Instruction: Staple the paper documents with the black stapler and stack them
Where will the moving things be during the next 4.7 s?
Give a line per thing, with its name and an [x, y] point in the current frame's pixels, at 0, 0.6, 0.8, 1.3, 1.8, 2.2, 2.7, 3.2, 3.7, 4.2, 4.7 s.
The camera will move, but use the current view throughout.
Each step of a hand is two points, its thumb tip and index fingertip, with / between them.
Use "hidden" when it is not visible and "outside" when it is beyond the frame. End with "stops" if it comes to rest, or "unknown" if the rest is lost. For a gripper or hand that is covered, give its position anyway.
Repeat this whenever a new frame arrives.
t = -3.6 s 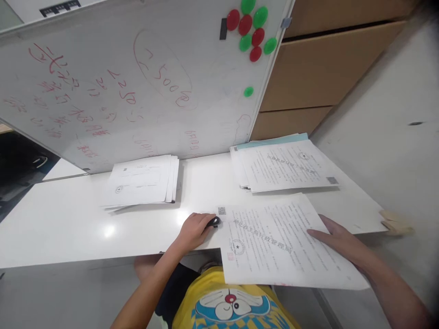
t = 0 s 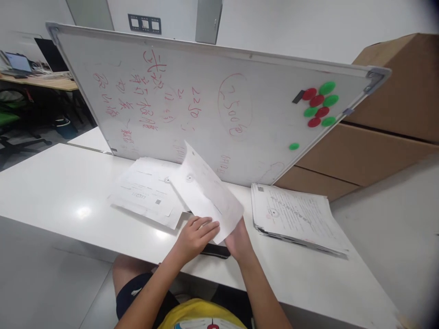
black stapler: [213, 250] [213, 250] [213, 250] [213, 250] [213, 250] [213, 250] [213, 250] [213, 250] [216, 243] [218, 245] [221, 241]
certificate sheets with round seal: [206, 192] [222, 203] [213, 207] [200, 202] [244, 214] [261, 220] [260, 230] [285, 242] [281, 284] [286, 285] [278, 281]
left hand: [212, 233]/[223, 230] [190, 222]/[199, 209] [172, 205]/[170, 193] [210, 221]/[213, 216] [241, 248]/[243, 227] [218, 192]/[213, 186] [216, 203]/[211, 199] [222, 220]/[221, 209] [219, 247]/[227, 238] [221, 248]/[228, 239] [218, 247]/[233, 243]
right hand: [231, 206]/[216, 200] [229, 220]/[226, 216] [237, 223]/[234, 217] [242, 223]/[235, 219] [262, 225]/[256, 218] [286, 234]/[286, 227] [299, 243]/[299, 241] [317, 261]/[316, 259] [323, 293]/[320, 288] [330, 299]/[328, 296] [319, 288]/[314, 285]

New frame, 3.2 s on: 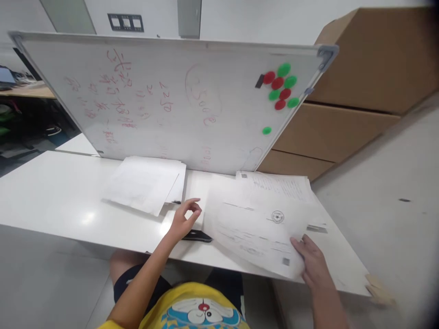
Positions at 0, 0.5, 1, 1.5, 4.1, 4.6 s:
certificate sheets with round seal: [257, 226] [255, 265] [261, 266] [253, 263] [281, 197] [281, 197]
faintly printed white sheets: [144, 185] [144, 185] [144, 185] [144, 185] [194, 216] [214, 225]
left hand: [196, 211]/[197, 201] [199, 237]/[207, 229] [201, 238]/[208, 229] [198, 238]/[211, 232] [204, 242]/[214, 237] [230, 263]/[237, 245]
right hand: [286, 240]/[288, 239] [294, 269]/[294, 265] [301, 274]/[301, 272] [290, 265]/[288, 264] [234, 216]/[227, 207] [245, 239]/[241, 231]

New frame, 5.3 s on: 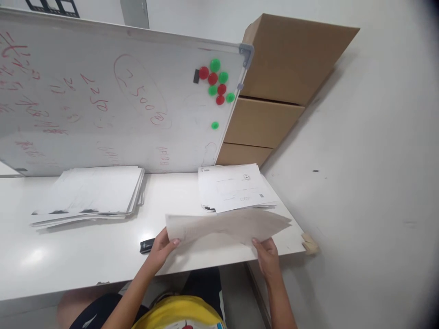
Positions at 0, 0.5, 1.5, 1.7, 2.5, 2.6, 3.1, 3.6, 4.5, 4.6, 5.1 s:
black stapler: [154, 245] [154, 242] [163, 242] [163, 242] [163, 241] [161, 242] [156, 248] [155, 252] stops
faintly printed white sheets: [226, 227] [227, 253] [224, 260] [219, 257] [214, 254] [214, 257] [239, 191] [234, 188] [227, 192] stops
sheets with black smudged edges: [91, 191] [91, 191] [91, 191] [91, 191] [91, 191] [91, 191] [91, 191] [96, 196] [154, 208] [153, 209] [161, 206]
left hand: [177, 237]/[180, 226] [161, 242]/[166, 233] [164, 246]/[169, 234] [164, 246]/[170, 235] [162, 247]/[172, 237] [161, 246]/[171, 236] [147, 250]/[156, 237] [109, 216]/[121, 210] [106, 227]/[109, 215] [97, 227]/[102, 216] [116, 221]/[122, 221]
right hand: [252, 235]/[252, 226] [267, 253]/[262, 248] [260, 261]/[255, 253] [255, 260]/[251, 252] [252, 255]/[245, 249] [251, 251]/[244, 245] [269, 194]/[265, 193] [264, 196]/[270, 190] [186, 210]/[186, 207] [185, 210]/[185, 206] [191, 208]/[190, 205]

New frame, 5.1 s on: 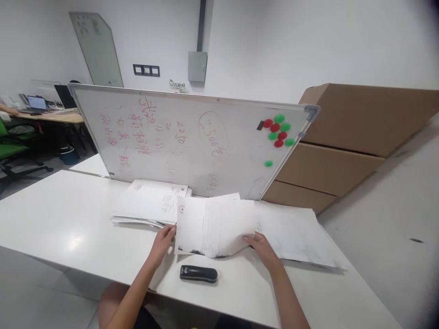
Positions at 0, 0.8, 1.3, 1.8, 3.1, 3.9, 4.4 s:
sheets with black smudged edges: [214, 226] [216, 244] [228, 236] [255, 237] [277, 317] [260, 300] [289, 233]
left hand: [177, 228]/[179, 230] [181, 238]/[182, 231] [192, 228]/[190, 224] [193, 231]/[191, 231] [214, 273]/[218, 262] [214, 275]/[222, 264] [192, 268]/[202, 258]
right hand: [243, 237]/[239, 234] [256, 253]/[251, 247] [258, 257]/[257, 255] [294, 279]/[294, 268] outside [313, 317]/[306, 301] [333, 244]/[328, 236]

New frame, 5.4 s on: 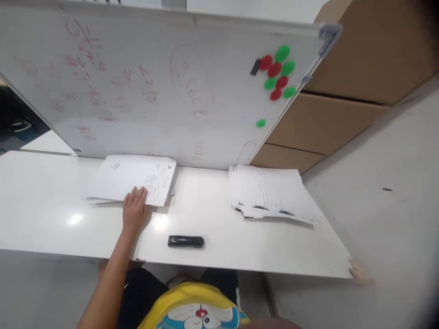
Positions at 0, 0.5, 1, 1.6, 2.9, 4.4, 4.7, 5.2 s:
black stapler: [186, 241] [186, 241] [186, 241] [186, 241] [186, 241] [189, 237] [191, 233] [192, 231]
stamped invoice sheets: [134, 179] [140, 188] [165, 205] [200, 229] [204, 200] [253, 263] [256, 267] [257, 263]
left hand: [145, 204]/[149, 191] [150, 212]/[158, 203] [167, 223]/[178, 214] [153, 206]/[155, 193] [155, 193]/[141, 178] [187, 241]/[198, 229] [189, 238]/[198, 226] [190, 236]/[199, 225]

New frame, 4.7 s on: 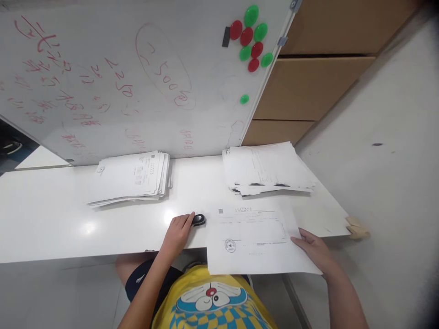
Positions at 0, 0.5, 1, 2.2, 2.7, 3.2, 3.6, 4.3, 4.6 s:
black stapler: [191, 220] [192, 218] [192, 219] [187, 229] [181, 233] stops
stamped invoice sheets: [255, 239] [256, 236] [247, 237] [263, 174] stops
stamped invoice sheets: [127, 177] [127, 177] [127, 177] [127, 177] [128, 181] [164, 207] [182, 203] [182, 197] [183, 202]
left hand: [190, 225]/[197, 213] [191, 223]/[198, 212] [192, 225]/[202, 214] [192, 234]/[195, 220] [146, 194]/[147, 189] [200, 233]/[204, 232] [137, 215]/[136, 209] [139, 216]/[144, 216] [136, 214]/[142, 208]
right hand: [290, 236]/[286, 230] [291, 235]/[288, 230] [281, 234]/[276, 228] [298, 166]/[299, 164] [247, 209]/[235, 203] [197, 206]/[193, 199] [214, 204]/[214, 196] [221, 198]/[220, 195] [222, 200]/[219, 197]

